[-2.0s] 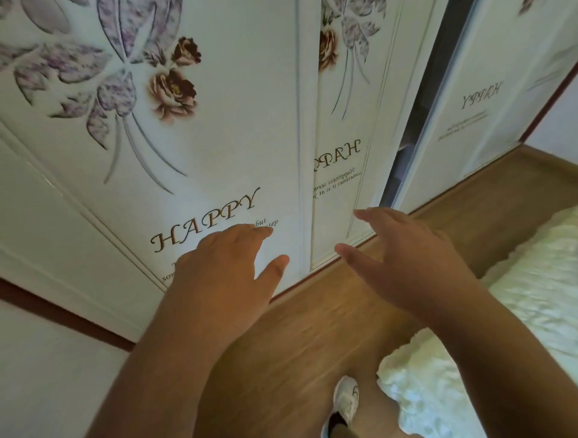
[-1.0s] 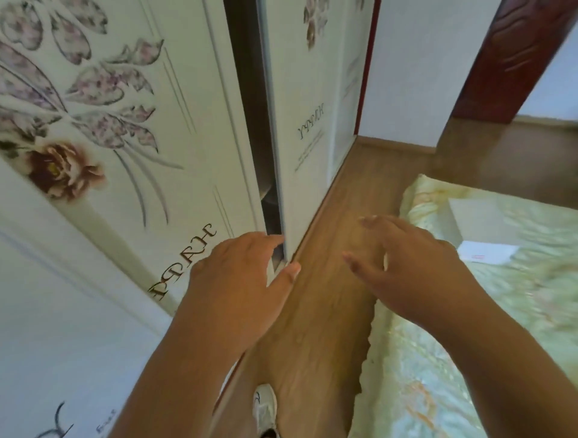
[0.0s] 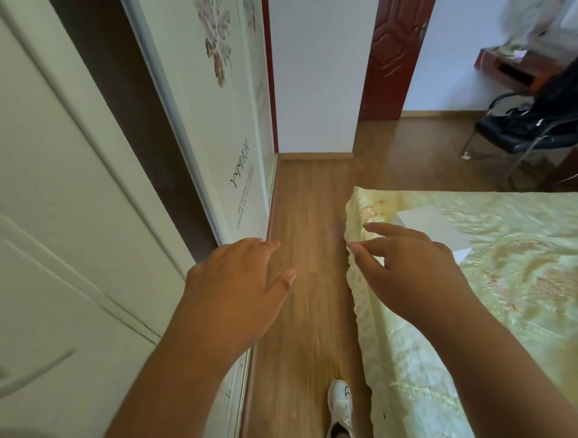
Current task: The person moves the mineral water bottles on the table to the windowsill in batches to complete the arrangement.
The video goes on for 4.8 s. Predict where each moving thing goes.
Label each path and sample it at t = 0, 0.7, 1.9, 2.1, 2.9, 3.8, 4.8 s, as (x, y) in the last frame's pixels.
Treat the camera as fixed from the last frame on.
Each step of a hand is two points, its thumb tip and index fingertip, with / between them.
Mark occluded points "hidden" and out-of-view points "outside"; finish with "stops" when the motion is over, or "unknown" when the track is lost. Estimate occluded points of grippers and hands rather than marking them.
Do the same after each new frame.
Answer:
left hand: (294, 263)/(278, 233) (346, 141)/(330, 130) (312, 80)/(306, 77) (320, 70)/(313, 67) (338, 56)/(331, 57) (339, 43)/(336, 42) (399, 29)/(399, 30)
right hand: (353, 239)/(348, 250) (378, 128)/(382, 121) (337, 76)/(340, 73) (343, 67)/(345, 65) (357, 51)/(361, 50) (351, 40)/(357, 39) (409, 31)/(417, 30)

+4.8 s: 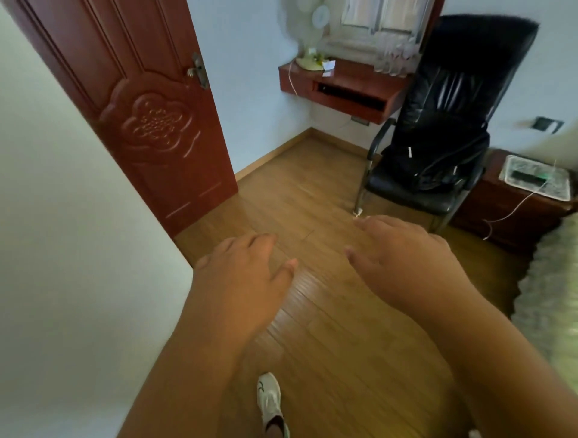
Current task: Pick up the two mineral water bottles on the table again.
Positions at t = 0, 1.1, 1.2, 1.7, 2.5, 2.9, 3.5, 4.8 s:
left hand: (297, 252)/(279, 226) (310, 80)/(304, 76) (316, 71)/(308, 67) (327, 61)/(321, 59) (325, 38)/(324, 36) (326, 24)/(322, 21) (347, 16)/(345, 16) (373, 17)/(374, 16)
right hand: (344, 242)/(353, 209) (334, 82)/(343, 72) (338, 73)/(346, 65) (347, 60)/(357, 54) (344, 38)/(354, 34) (344, 22)/(350, 19) (362, 14)/(369, 11) (386, 20)/(393, 18)

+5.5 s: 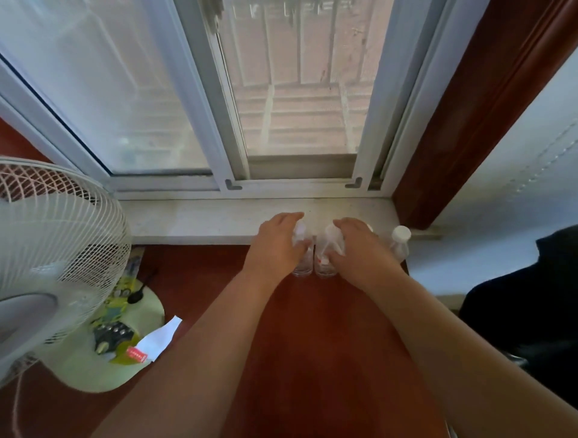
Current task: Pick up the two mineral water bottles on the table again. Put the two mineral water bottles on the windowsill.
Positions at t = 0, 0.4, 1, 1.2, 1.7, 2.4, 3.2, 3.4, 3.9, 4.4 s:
clear water bottle with white cap: (303, 249) (303, 252) (291, 299) (291, 310) (290, 323) (288, 321) (290, 296) (294, 280) (291, 257) (404, 352)
clear water bottle with red label: (328, 250) (326, 254) (325, 302) (323, 312) (323, 316) (327, 316) (335, 294) (342, 275) (375, 285) outside
left hand: (308, 240)/(300, 213) (299, 238)/(301, 217) (286, 284)/(292, 259) (285, 296)/(291, 269) (288, 318)/(292, 290) (294, 351)/(279, 300) (300, 333)/(283, 282) (305, 326)/(287, 269) (279, 324)/(287, 231) outside/(430, 360)
right hand: (331, 250)/(335, 219) (330, 242)/(329, 230) (322, 291)/(321, 274) (319, 306)/(319, 288) (320, 316)/(320, 295) (315, 348)/(324, 295) (322, 329)/(336, 280) (327, 313)/(345, 261) (338, 324)/(380, 269) outside

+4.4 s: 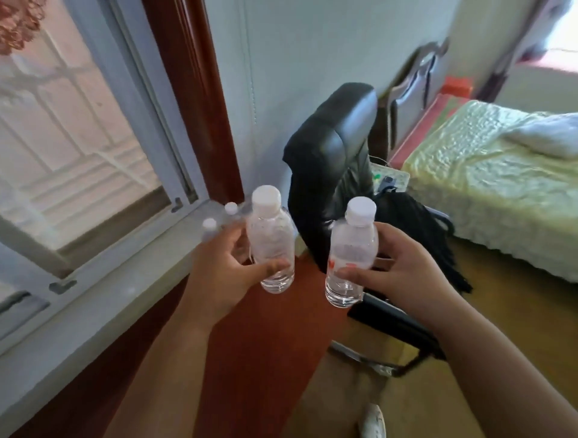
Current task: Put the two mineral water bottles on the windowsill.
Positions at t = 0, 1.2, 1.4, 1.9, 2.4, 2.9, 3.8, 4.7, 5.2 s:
clear water bottle with white cap: (271, 241) outside outside outside outside outside outside outside outside
clear water bottle with red label: (351, 253) outside outside outside outside outside outside outside outside
left hand: (293, 263)/(269, 218) outside outside outside outside outside outside outside outside
right hand: (339, 275)/(349, 232) outside outside outside outside outside outside outside outside

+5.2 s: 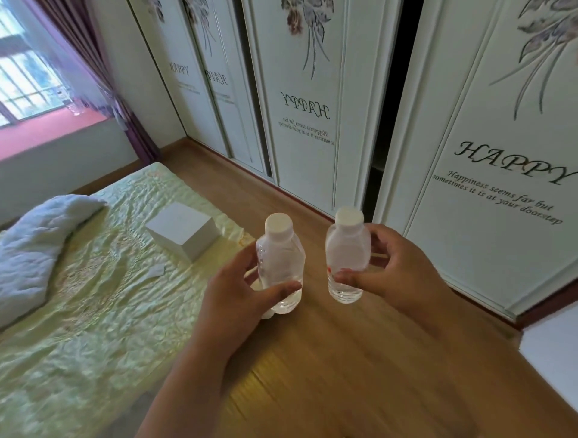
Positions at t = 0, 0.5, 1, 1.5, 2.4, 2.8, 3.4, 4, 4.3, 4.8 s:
clear water bottle with white cap: (281, 264) (334, 196) (337, 126) (316, 106) (277, 92) (258, 81) (239, 61) (227, 67) (206, 57) (181, 60)
clear water bottle with red label: (348, 256) (384, 197) (373, 133) (342, 106) (300, 83) (279, 73) (253, 54) (241, 59) (221, 53) (196, 60)
left hand: (303, 291)/(278, 240) (346, 212)/(334, 180) (344, 139)/(339, 115) (326, 116)/(313, 98) (289, 95)/(272, 87) (268, 85)/(254, 77) (249, 65)/(233, 56) (236, 70)/(224, 65) (215, 62)/(202, 52) (189, 63)/(177, 56)
right hand: (333, 279)/(350, 229) (371, 210)/(386, 180) (360, 141)/(380, 121) (337, 114)/(340, 97) (299, 90)/(296, 77) (277, 78)/(277, 68) (254, 59)/(248, 50) (241, 63)/(237, 55) (220, 57)/(219, 49) (194, 62)/(193, 57)

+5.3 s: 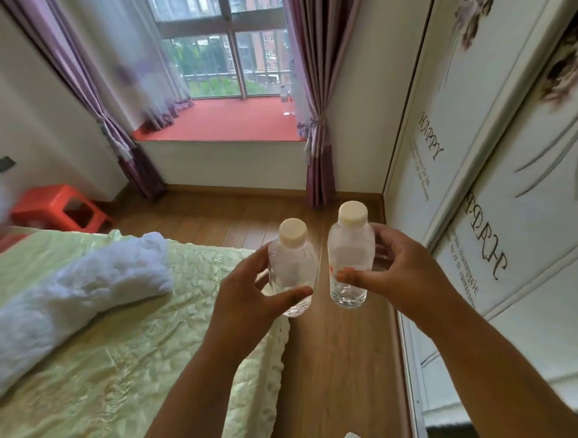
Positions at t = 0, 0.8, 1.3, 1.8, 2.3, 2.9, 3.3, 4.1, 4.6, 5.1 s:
clear water bottle with white cap: (293, 268) (333, 162) (308, 130) (305, 93) (305, 90) (280, 66) (256, 69) (223, 63) (216, 55) (228, 59)
clear water bottle with red label: (350, 256) (373, 168) (349, 138) (336, 94) (325, 85) (301, 62) (272, 62) (236, 56) (232, 51) (243, 56)
left hand: (315, 295)/(291, 243) (342, 180)/(333, 147) (315, 144)/(310, 121) (314, 103)/(303, 83) (314, 98)/(303, 83) (286, 74)/(280, 60) (263, 73)/(254, 63) (231, 66)/(219, 60) (221, 59)/(215, 52) (231, 63)/(228, 56)
right hand: (339, 280)/(352, 226) (361, 180)/(378, 154) (338, 148)/(353, 126) (329, 101)/(336, 86) (322, 89)/(324, 80) (296, 68)/(301, 57) (269, 67)/(270, 58) (236, 60)/(233, 53) (229, 55)/(232, 48) (240, 59)/(243, 53)

